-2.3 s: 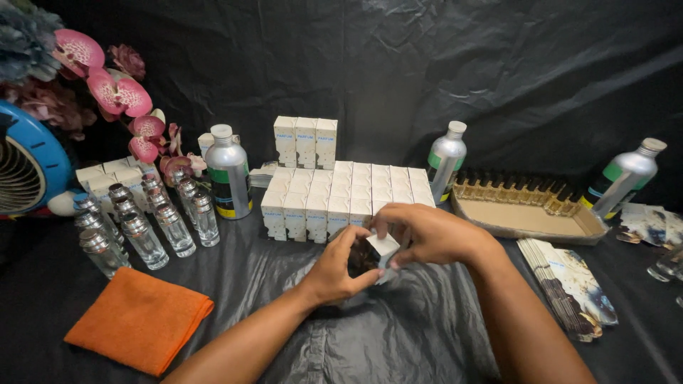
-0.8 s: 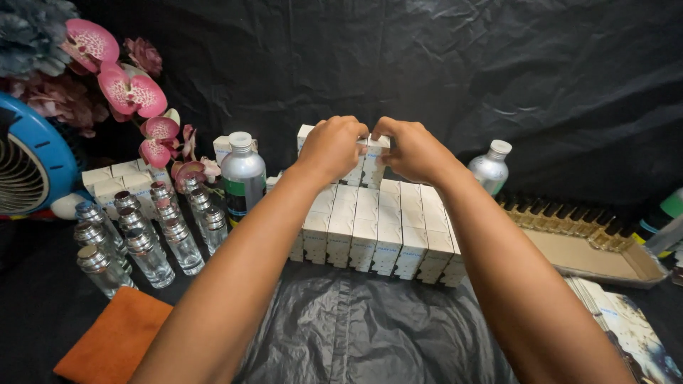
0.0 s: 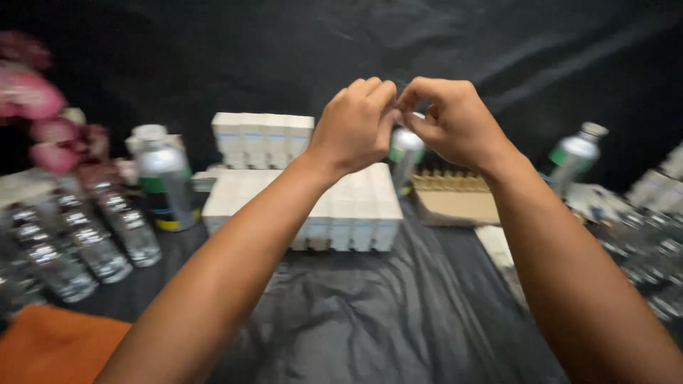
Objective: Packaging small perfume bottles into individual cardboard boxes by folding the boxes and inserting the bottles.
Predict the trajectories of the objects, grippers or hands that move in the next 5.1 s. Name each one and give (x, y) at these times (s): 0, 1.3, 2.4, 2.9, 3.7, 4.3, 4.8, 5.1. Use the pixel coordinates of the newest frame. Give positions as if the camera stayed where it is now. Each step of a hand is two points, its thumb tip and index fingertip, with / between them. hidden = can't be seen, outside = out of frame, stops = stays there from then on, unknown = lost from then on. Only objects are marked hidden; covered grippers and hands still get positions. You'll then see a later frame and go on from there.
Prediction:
white and blue patterned perfume carton: hidden (535, 284) (429, 209) (363, 191) (350, 194) (349, 191) (357, 199) (344, 190)
left hand: (394, 115)/(390, 111) (519, 262)/(515, 262) (461, 209)/(444, 185) (374, 172)/(370, 162) (358, 176)/(355, 163) (356, 177)/(354, 163) (365, 186)/(363, 171) (350, 173)/(348, 159)
right hand: (408, 116)/(402, 113) (535, 279)/(547, 273) (430, 212)/(439, 175) (386, 183)/(400, 152) (367, 207)/(381, 177) (370, 194)/(386, 166) (385, 171)/(408, 151) (366, 209)/(378, 177)

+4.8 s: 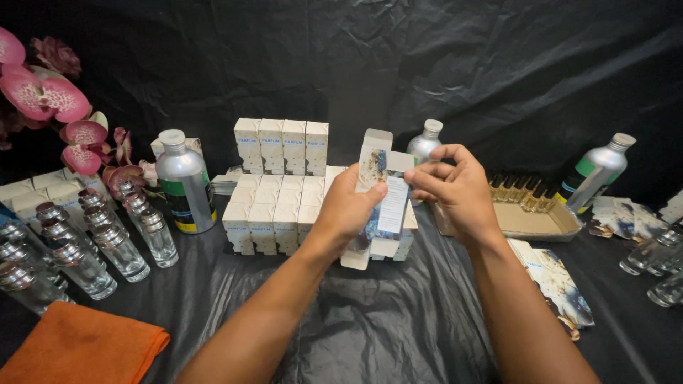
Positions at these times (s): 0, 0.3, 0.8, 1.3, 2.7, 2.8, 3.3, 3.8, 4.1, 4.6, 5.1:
white and blue patterned perfume carton: (381, 199) (369, 191) (375, 196) (385, 219) (384, 206) (385, 208) (371, 195) (376, 200) (372, 197) (373, 199) (381, 206)
left hand: (390, 187)/(388, 173) (376, 175)/(373, 161) (384, 179)/(379, 167) (351, 137)/(340, 150) (389, 179)/(386, 188) (393, 181)/(389, 191) (371, 167)/(371, 180) (382, 174)/(381, 183) (375, 173)/(371, 183) (378, 171)/(373, 181) (387, 177)/(383, 187)
right hand: (409, 173)/(431, 154) (389, 209)/(401, 179) (397, 185)/(418, 162) (407, 201)/(419, 164) (401, 186)/(405, 187) (405, 177)/(408, 180) (384, 221)/(390, 219) (393, 201)/(395, 201) (390, 210)/(390, 209) (388, 206)/(391, 206) (401, 178)/(404, 183)

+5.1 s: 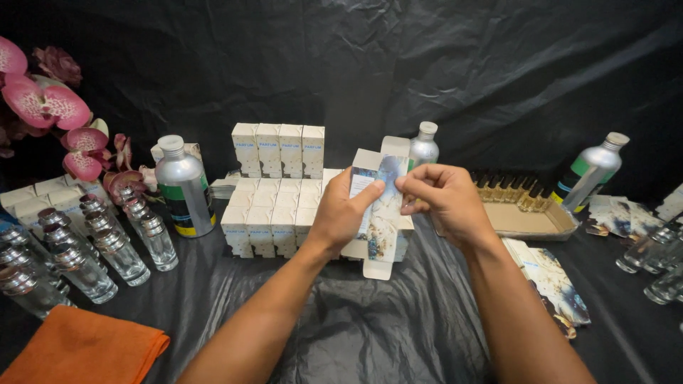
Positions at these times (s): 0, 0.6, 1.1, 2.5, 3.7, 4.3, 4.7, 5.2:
white and blue patterned perfume carton: (378, 208) (376, 209) (374, 196) (404, 235) stops
left hand: (383, 179)/(379, 190) (384, 182)/(378, 190) (383, 171)/(379, 173) (415, 248)/(405, 213) stops
right hand: (398, 181)/(401, 185) (396, 188)/(398, 191) (389, 201)/(386, 196) (415, 185)/(407, 179) (407, 184)/(403, 180) (419, 188)/(408, 182) stops

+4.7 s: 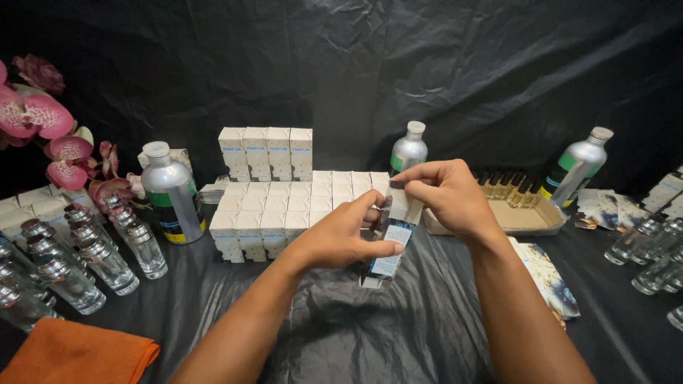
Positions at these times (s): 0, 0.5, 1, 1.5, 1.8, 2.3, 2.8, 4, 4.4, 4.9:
white and blue patterned perfume carton: (392, 237) (391, 237) (392, 238) (392, 237) (392, 237) (391, 237) (390, 237) (389, 234) (385, 222) (386, 228)
left hand: (397, 251)/(392, 217) (398, 248)/(393, 217) (399, 250)/(394, 217) (398, 250)/(392, 215) (398, 251)/(393, 216) (398, 249)/(392, 216) (395, 250)/(391, 216) (397, 251)/(391, 214) (390, 233)/(378, 175) (393, 235)/(397, 197)
right hand: (403, 187)/(393, 182) (406, 189)/(394, 184) (398, 186)/(391, 181) (396, 186)/(393, 183) (399, 186)/(393, 184) (404, 188)/(396, 183) (409, 190)/(397, 185) (399, 186)/(394, 177) (414, 179)/(409, 167) (405, 196)/(408, 148)

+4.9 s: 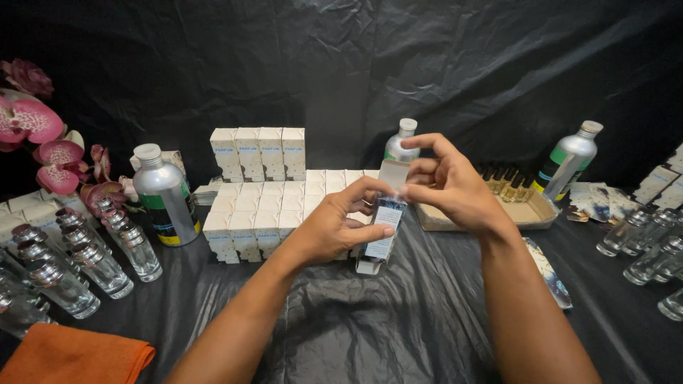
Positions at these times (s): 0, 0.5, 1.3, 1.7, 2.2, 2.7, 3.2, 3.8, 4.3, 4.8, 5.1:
white and blue patterned perfume carton: (382, 226) (380, 226) (382, 224) (412, 226) (469, 242) (479, 238) (483, 239) (445, 256) (371, 267) (355, 274) (352, 271)
small amber perfume bottle with black cap: (522, 193) (522, 193) (522, 193) hidden hidden hidden (528, 195) (500, 151) (373, 251) hidden hidden
left hand: (389, 233)/(392, 195) (388, 230)/(375, 191) (389, 223)/(375, 188) (401, 243)/(396, 190) (469, 259)/(459, 233) (477, 256)/(473, 228) (487, 255)/(475, 229) (446, 276)/(438, 247) (376, 287)/(364, 250) (367, 288)/(352, 247) (362, 282)/(339, 236)
right hand: (400, 194)/(403, 146) (392, 191)/(392, 185) (392, 214)/(394, 177) (418, 231)/(421, 179) (506, 185)/(507, 184) (531, 192)/(520, 175) (520, 192)/(520, 186) (509, 133)/(517, 129) (378, 236)/(379, 227) (354, 269)/(357, 266) (364, 231)/(360, 230)

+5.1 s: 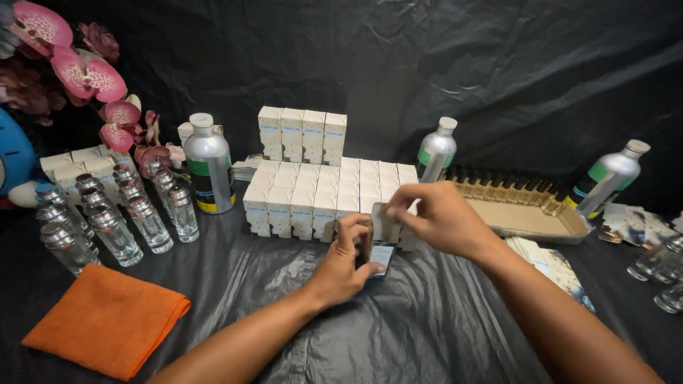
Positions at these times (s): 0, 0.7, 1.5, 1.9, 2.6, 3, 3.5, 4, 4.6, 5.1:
left hand: (385, 263)/(368, 216) (382, 269)/(379, 229) (386, 268)/(393, 237) (387, 268)/(393, 237) (384, 265)/(391, 234) stops
right hand: (394, 213)/(390, 212) (389, 231)/(397, 208) (378, 210)/(380, 207) (382, 214)/(380, 210) (387, 218)/(379, 210) (382, 213)/(378, 208) (376, 209)/(376, 209) (389, 210)/(378, 205) (377, 207)/(374, 207) (384, 207)/(377, 204)

